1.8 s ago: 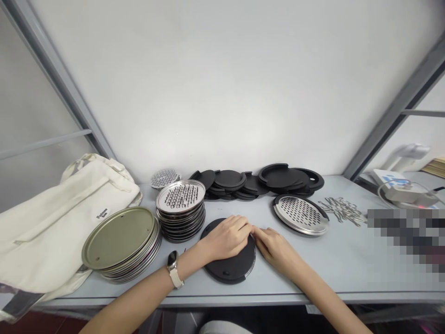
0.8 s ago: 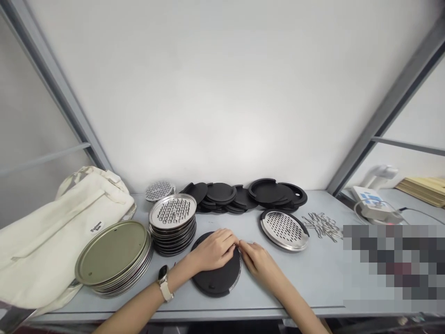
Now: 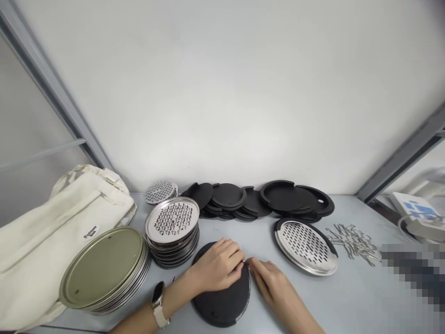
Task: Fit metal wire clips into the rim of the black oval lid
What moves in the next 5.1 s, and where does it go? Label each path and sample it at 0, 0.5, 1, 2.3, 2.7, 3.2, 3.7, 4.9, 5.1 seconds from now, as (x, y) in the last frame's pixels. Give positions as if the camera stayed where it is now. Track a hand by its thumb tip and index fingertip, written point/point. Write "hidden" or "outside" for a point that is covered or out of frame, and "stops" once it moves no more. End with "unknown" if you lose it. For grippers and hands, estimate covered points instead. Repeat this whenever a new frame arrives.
left hand: (241, 264)/(240, 264) (237, 263)/(237, 266) (235, 258)/(235, 261) (232, 257)/(235, 260) (233, 257)/(236, 260) (233, 256)/(237, 259) (233, 256)/(236, 260) (237, 267)/(239, 268) (238, 267)/(241, 268)
right hand: (254, 269)/(249, 272) (256, 268)/(246, 263) (250, 269)/(248, 269) (250, 276)/(251, 284) (251, 275)/(251, 283) (250, 274)/(251, 281) (249, 274)/(250, 282) stops

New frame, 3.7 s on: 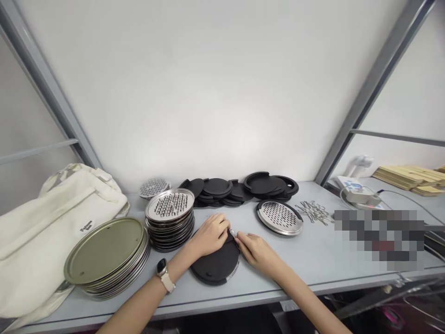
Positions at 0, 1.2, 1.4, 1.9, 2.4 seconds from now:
left hand: (226, 229)/(228, 231) (230, 235)/(231, 237) stops

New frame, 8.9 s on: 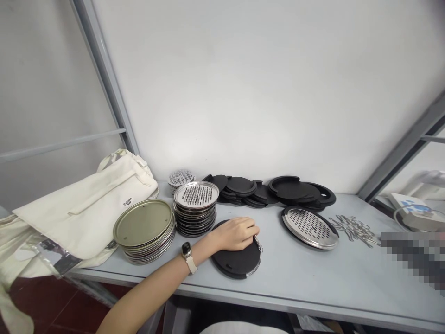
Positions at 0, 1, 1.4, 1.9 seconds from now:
metal wire clip: hidden (323, 263) (253, 223) (253, 225)
left hand: (252, 236)/(251, 238) (253, 233)/(257, 235) (250, 229)/(253, 228) (249, 225)/(251, 226)

